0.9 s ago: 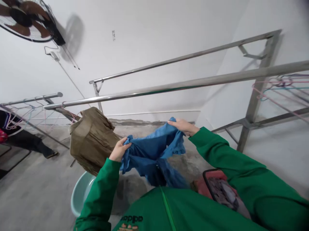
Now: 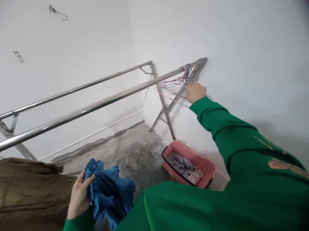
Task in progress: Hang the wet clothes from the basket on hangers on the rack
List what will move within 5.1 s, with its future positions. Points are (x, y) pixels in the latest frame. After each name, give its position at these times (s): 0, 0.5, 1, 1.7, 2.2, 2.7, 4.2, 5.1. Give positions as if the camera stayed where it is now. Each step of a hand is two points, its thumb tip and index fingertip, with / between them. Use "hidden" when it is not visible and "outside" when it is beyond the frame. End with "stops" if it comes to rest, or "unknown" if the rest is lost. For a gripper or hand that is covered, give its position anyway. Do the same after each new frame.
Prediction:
blue ruffled dress: (110, 191) (118, 181) (112, 169) (105, 178) (109, 181) (109, 185) (114, 188) (114, 186)
pink wire hanger: (180, 87) (182, 87) (168, 112) (143, 161) (125, 169) (117, 150) (97, 172) (103, 169)
left hand: (95, 174)/(92, 167) (101, 167)/(98, 162) (93, 165)/(83, 151) (95, 176)/(88, 152) (100, 174)/(100, 153) (98, 166)/(99, 158) (75, 203)/(77, 189) (82, 198)/(84, 186)

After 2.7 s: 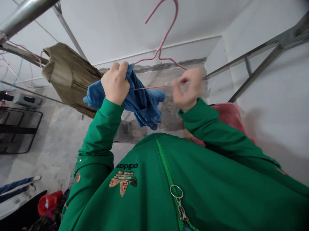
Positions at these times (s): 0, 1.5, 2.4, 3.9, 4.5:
blue ruffled dress: (138, 99) (141, 106) (141, 104) (147, 98) (144, 96)
pink wire hanger: (158, 67) (129, 86) (135, 86) (131, 72) (130, 63)
left hand: (131, 77)/(134, 68) (110, 101)/(112, 92) (115, 99)/(117, 92) (107, 87)/(111, 88) (106, 74)/(108, 76)
right hand: (165, 86)/(167, 87) (177, 86)/(173, 76) (163, 83)/(153, 77) (191, 59)/(191, 41) (162, 70)/(170, 71)

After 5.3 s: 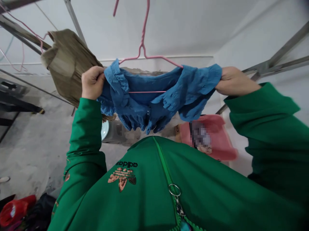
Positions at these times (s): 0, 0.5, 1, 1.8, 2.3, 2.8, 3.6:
blue ruffled dress: (154, 98) (166, 99) (170, 102) (155, 92) (163, 97) (141, 92) (95, 92)
pink wire hanger: (142, 64) (144, 66) (155, 71) (135, 46) (150, 47) (114, 33) (74, 35)
left hand: (106, 72)/(107, 75) (129, 84)/(118, 72) (97, 75)/(97, 72) (99, 62)/(99, 67) (106, 55)/(107, 59) (90, 69)/(88, 61) (102, 122)/(104, 120)
right hand: (196, 82)/(200, 85) (209, 77)/(209, 79) (213, 85)/(222, 86) (231, 41)/(222, 58) (214, 70)/(217, 73) (151, 71)/(152, 72) (97, 91)/(99, 93)

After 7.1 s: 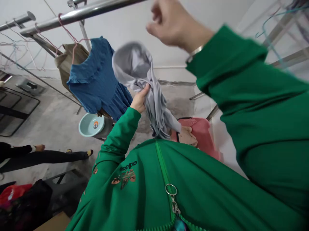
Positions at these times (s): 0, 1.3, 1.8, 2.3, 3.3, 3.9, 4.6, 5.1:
light grey garment: (147, 87) (148, 106) (121, 91) (122, 103) (134, 104) (143, 95) (135, 96) (140, 99)
pale beige wire hanger: hidden hidden hidden outside outside (221, 83) (142, 105) (154, 84)
left hand: (149, 84)/(152, 84) (105, 102)/(105, 104) (84, 89)/(82, 87) (108, 86)/(107, 90) (128, 85)/(125, 86) (140, 68)/(133, 71) (129, 65)/(127, 70) (117, 81)/(115, 85)
right hand: (161, 14)/(158, 18) (174, 75)/(179, 77) (165, 46)/(171, 51) (187, 67)/(192, 66) outside (238, 80)/(229, 89) (151, 99)/(151, 103) (158, 80)/(161, 85)

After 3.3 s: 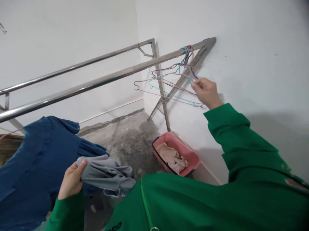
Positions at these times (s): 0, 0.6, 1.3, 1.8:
light grey garment: (107, 175) (113, 162) (105, 166) (112, 164)
pale beige wire hanger: (180, 83) (162, 128) (116, 169) (118, 142)
left hand: (92, 159)/(87, 161) (97, 140)/(91, 145) (84, 144)/(84, 148) (75, 162)/(75, 167)
right hand: (189, 86)/(192, 88) (169, 122)/(168, 125) (122, 157)/(124, 158) (119, 136)/(123, 139)

